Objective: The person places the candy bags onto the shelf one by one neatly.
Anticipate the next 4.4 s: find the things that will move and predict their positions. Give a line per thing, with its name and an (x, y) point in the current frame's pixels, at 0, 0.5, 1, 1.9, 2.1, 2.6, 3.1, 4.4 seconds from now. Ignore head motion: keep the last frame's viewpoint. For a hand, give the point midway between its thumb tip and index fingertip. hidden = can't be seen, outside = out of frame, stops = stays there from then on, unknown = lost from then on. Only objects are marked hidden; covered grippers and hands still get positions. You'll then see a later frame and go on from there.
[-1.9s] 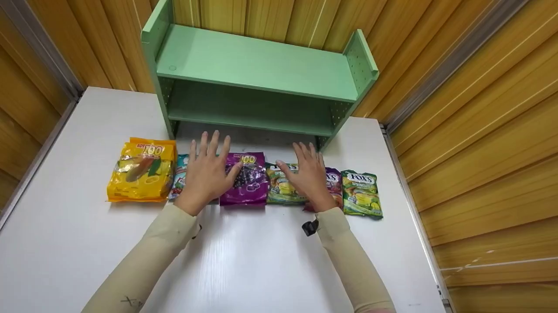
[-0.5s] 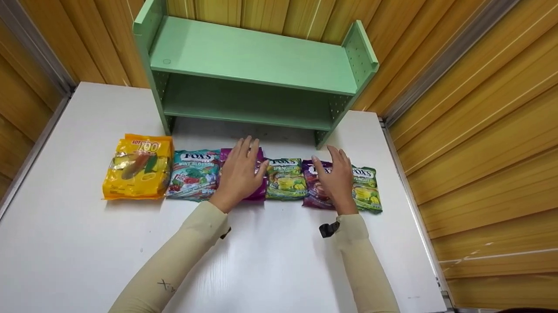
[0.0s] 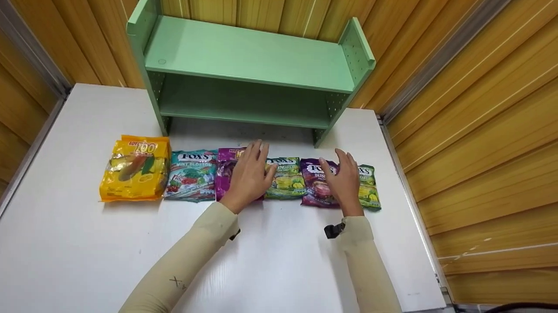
left hand: (277, 157) (286, 160) (293, 163) (301, 167) (303, 167) (314, 168) (321, 172) (335, 179)
right hand: (333, 157) (342, 161) (349, 165) (364, 175) (365, 176) (367, 180) (366, 181) (362, 181)

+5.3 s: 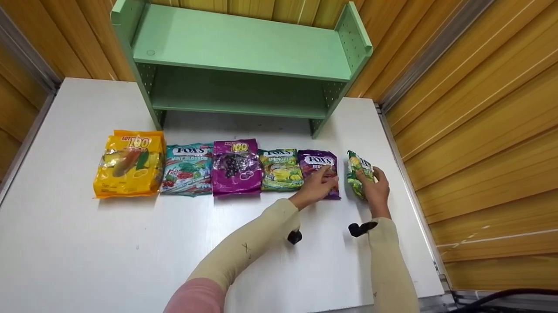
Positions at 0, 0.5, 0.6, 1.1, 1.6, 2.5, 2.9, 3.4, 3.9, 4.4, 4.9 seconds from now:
green Fox's Spring Tea candy bag: (360, 175) (356, 177) (355, 177) (349, 178) (344, 175) (337, 167) (333, 164) (332, 158) (330, 151) (333, 145) (334, 136)
left hand: (339, 174) (342, 176) (342, 176) (343, 177) (339, 169) (335, 171) (328, 167) (327, 160) (324, 154) (322, 151) (319, 148)
right hand: (372, 171) (369, 173) (369, 174) (363, 176) (358, 172) (367, 164) (364, 162) (354, 164) (353, 158) (358, 151) (361, 143)

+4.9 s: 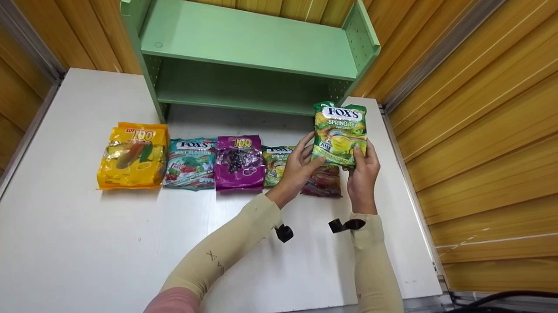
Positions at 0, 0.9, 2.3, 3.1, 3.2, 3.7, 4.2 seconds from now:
green Fox's Spring Tea candy bag: (339, 134) (334, 109) (322, 85) (323, 77) (323, 76) (323, 69) (324, 65)
left hand: (324, 146) (313, 128) (304, 100) (307, 89) (307, 89) (307, 83) (307, 79)
right hand: (365, 142) (360, 117) (348, 98) (347, 91) (346, 91) (345, 84) (347, 81)

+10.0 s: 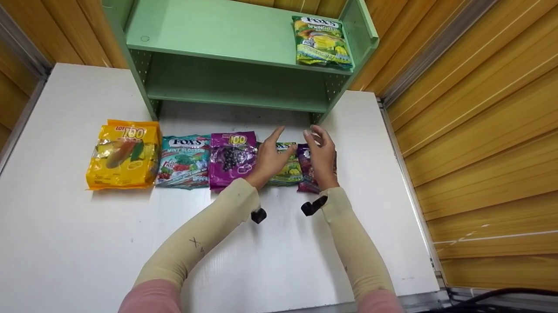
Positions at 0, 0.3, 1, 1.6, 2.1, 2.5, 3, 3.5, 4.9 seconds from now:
green Fox's Spring Tea candy bag: (282, 163) (282, 163) (282, 163) (282, 163) (282, 163) (282, 163) (282, 163) (283, 164) (290, 155)
left hand: (294, 138) (294, 142) (292, 147) (295, 158) (299, 159) (294, 160) (288, 160) (288, 160) (295, 153)
right hand: (314, 131) (308, 137) (302, 143) (292, 150) (297, 151) (300, 150) (304, 150) stops

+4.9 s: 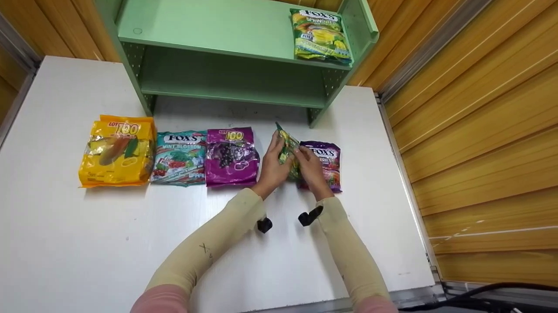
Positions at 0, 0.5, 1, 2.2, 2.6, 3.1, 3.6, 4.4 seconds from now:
green Fox's Spring Tea candy bag: (288, 151) (290, 150) (289, 150) (274, 140) (273, 138) (277, 133) (278, 129) (276, 118)
left hand: (292, 149) (297, 150) (293, 149) (268, 137) (265, 135) (267, 134) (267, 136) (262, 135)
right hand: (301, 150) (302, 150) (302, 150) (299, 146) (295, 145) (297, 140) (300, 138) (300, 127)

